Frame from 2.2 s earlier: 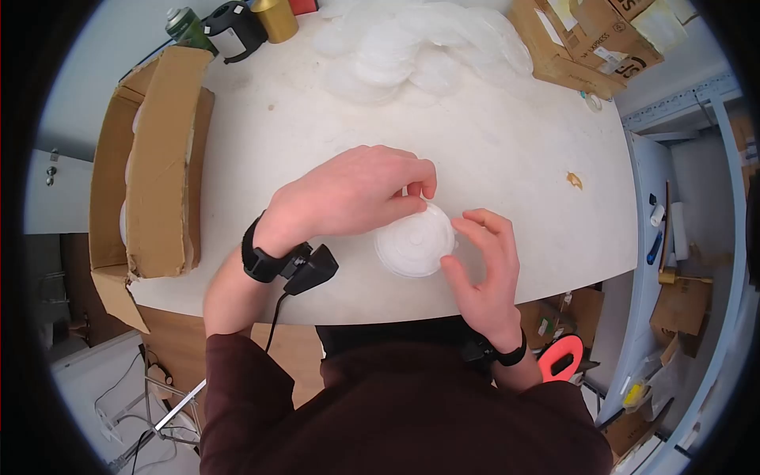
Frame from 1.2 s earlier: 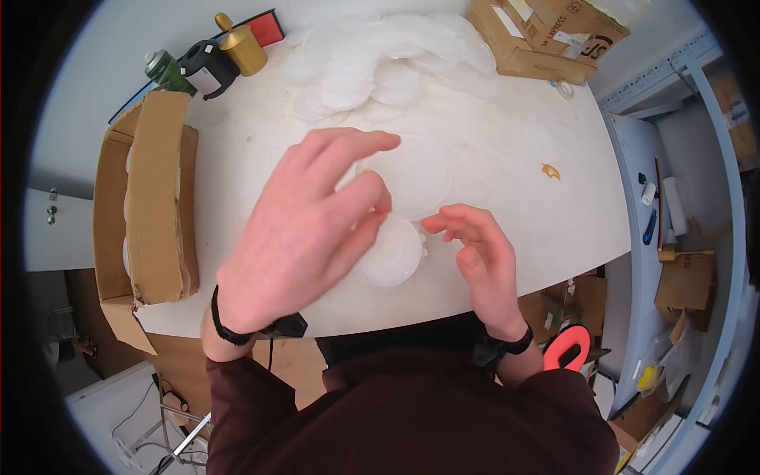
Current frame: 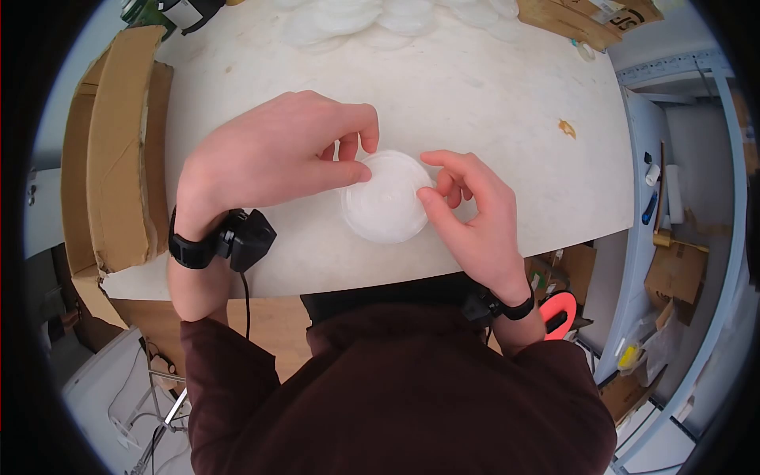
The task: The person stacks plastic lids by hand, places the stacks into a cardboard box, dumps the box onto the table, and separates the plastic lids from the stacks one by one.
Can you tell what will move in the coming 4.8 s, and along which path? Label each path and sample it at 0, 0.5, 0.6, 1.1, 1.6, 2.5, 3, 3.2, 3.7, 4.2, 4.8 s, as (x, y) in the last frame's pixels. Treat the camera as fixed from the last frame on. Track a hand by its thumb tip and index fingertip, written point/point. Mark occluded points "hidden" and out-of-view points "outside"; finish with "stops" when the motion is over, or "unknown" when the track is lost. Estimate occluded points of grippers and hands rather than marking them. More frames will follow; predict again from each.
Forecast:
clear plastic lid: hidden hidden hidden (285, 30) (337, 59) (383, 195) hidden hidden hidden hidden hidden
clear plastic lid: hidden hidden hidden hidden hidden (315, 40) (315, 40) (315, 40) (316, 39) (319, 39) (343, 94)
left hand: (356, 169)/(353, 151) (340, 76)/(338, 57) (306, 41)/(299, 21) (291, 53)/(292, 49) (310, 92)/(296, 85) (357, 167)/(368, 146) (313, 58)/(310, 49) (296, 66)/(300, 64) (301, 59)/(303, 57) (307, 59)/(305, 57) (329, 102)/(314, 105)
right hand: (421, 195)/(423, 162) (423, 195)/(425, 165) (428, 198)/(431, 165) (426, 204)/(427, 174) (443, 194)/(444, 154) (420, 192)/(419, 163) (421, 194)/(425, 161) (423, 196)/(426, 163) (425, 197)/(426, 167) (425, 201)/(427, 171) (448, 183)/(457, 143)

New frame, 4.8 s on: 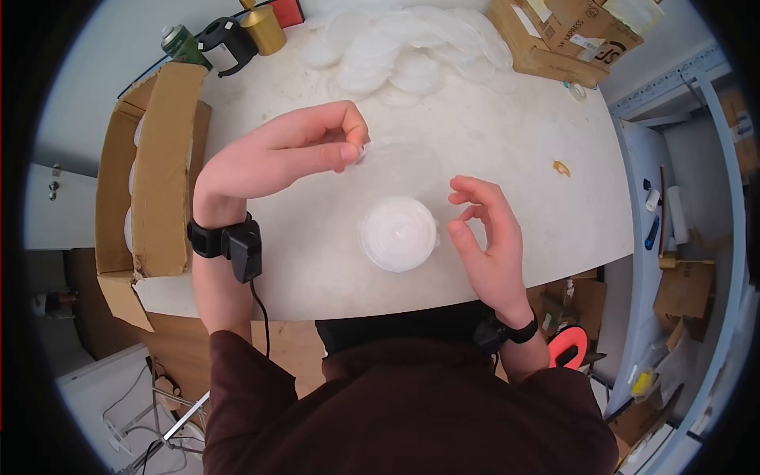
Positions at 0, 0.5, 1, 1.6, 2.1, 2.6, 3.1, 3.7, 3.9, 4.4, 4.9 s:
clear plastic lid: (368, 151) (402, 229) (395, 233) hidden hidden hidden hidden hidden hidden hidden hidden
clear plastic lid: hidden hidden hidden (352, 98) (360, 111) (416, 205) (399, 229) (396, 232) hidden hidden hidden
clear plastic lid: hidden hidden hidden hidden hidden hidden hidden (412, 98) (412, 98) (413, 93) (423, 117)
left hand: (357, 156)/(346, 157) (386, 212)/(388, 194) (376, 221)/(376, 198) (340, 108)/(338, 101) (348, 129)/(344, 127) (377, 194)/(371, 193) (376, 212)/(385, 194) (379, 222)/(380, 201) (376, 221)/(380, 200) (384, 206)/(380, 192) (366, 130)/(370, 115)
right hand: (449, 220)/(455, 187) (431, 233)/(431, 201) (425, 232)/(426, 204) (428, 233)/(430, 203) (433, 235)/(434, 206) (447, 222)/(454, 174) (430, 229)/(430, 202) (426, 235)/(427, 208) (440, 198)/(441, 173) (415, 111)/(411, 107) (454, 138)/(456, 139)

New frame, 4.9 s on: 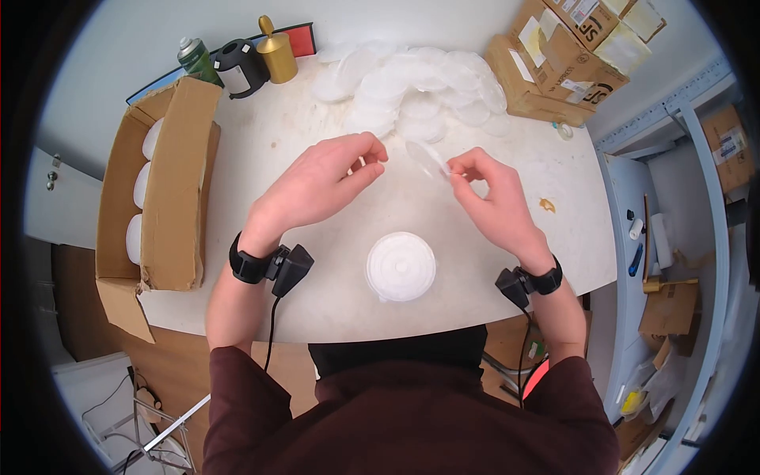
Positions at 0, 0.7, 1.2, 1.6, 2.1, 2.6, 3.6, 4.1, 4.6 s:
clear plastic lid: (430, 163) (403, 262) (399, 262) hidden hidden hidden hidden hidden hidden
clear plastic lid: hidden hidden hidden hidden (424, 125) (430, 124) (405, 265) (405, 264) hidden
left hand: (377, 170)/(380, 156) (374, 240)/(383, 225) (374, 244)/(377, 230) (377, 246)/(378, 231) (389, 248)/(386, 230) (388, 280)/(381, 226) (381, 281)/(374, 232) (383, 274)/(374, 233) (385, 278)/(382, 235)
right hand: (454, 181)/(455, 182) (431, 262)/(434, 241) (427, 261)/(429, 245) (437, 150)/(439, 142) (432, 177)/(431, 167) (435, 144)/(431, 137) (432, 256)/(434, 238) (433, 263)/(432, 234) (445, 143)/(442, 138)

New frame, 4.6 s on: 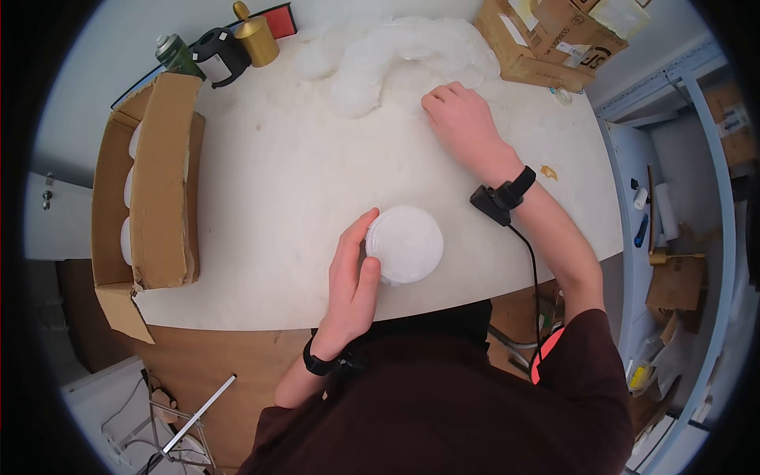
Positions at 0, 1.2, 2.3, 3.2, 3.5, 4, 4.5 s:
clear plastic lid: (425, 100) (399, 228) (399, 244) hidden hidden hidden hidden
clear plastic lid: hidden hidden hidden (465, 79) (462, 77) (445, 178) (401, 246)
left hand: (376, 256)/(372, 211) (386, 264)/(372, 214) (423, 293)/(370, 210) (400, 272)/(380, 219) (400, 269)/(380, 220) (400, 272)/(375, 216) (376, 270)/(372, 215)
right hand: (436, 111)/(432, 106) (452, 233)/(441, 211) (427, 266)/(418, 232) (476, 104)/(478, 95) (469, 90)/(471, 87) (483, 207)/(481, 194) (434, 286)/(428, 281)

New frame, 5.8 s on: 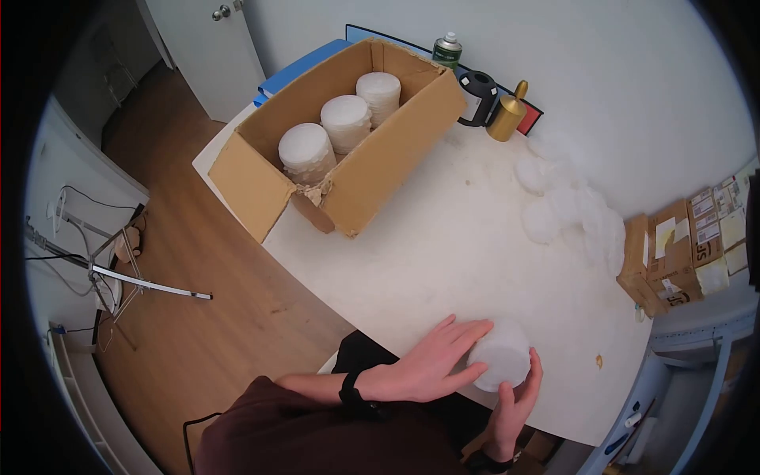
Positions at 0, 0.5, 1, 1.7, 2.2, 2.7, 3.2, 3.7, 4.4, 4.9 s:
stack of plastic lids: (500, 355) (435, 351) (355, 39) (396, 86) (400, 91) (398, 96) (394, 96) (391, 111) stops
left hand: (482, 368)/(488, 324) (418, 390)/(431, 276) (359, 25)/(349, 28) (395, 71)/(389, 82) (402, 79)/(388, 90) (402, 90)/(375, 101) (404, 90)/(382, 110) (409, 107)/(373, 116) (370, 128)/(385, 111) (382, 127)/(393, 106)
right hand: (498, 382)/(529, 348) (431, 423)/(489, 355) (466, 370)/(477, 341) (463, 370)/(466, 357) unknown

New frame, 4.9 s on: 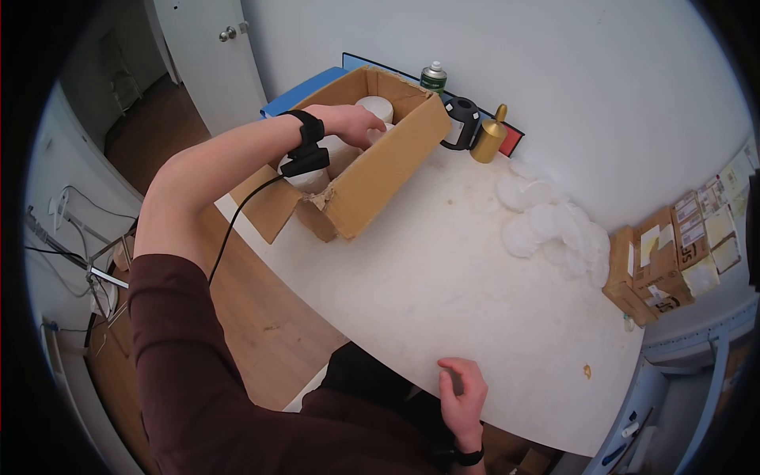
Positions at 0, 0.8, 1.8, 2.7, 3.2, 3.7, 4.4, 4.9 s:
clear plastic lid: hidden hidden hidden hidden (600, 272) (598, 284) (511, 322) (503, 325)
left hand: (371, 151)/(382, 132) (334, 156)/(339, 138) (417, 293)/(442, 277) (508, 283)/(512, 281) (495, 314)/(501, 302) (491, 322)/(501, 310) (490, 315)/(500, 305) (487, 313)/(498, 304)
right hand: (445, 373)/(444, 365) (445, 373)/(445, 365) (443, 380)/(447, 366) (516, 365)/(529, 342) (597, 287)/(602, 285) (592, 303)/(596, 306) (519, 331)/(526, 321) (515, 335)/(525, 321)

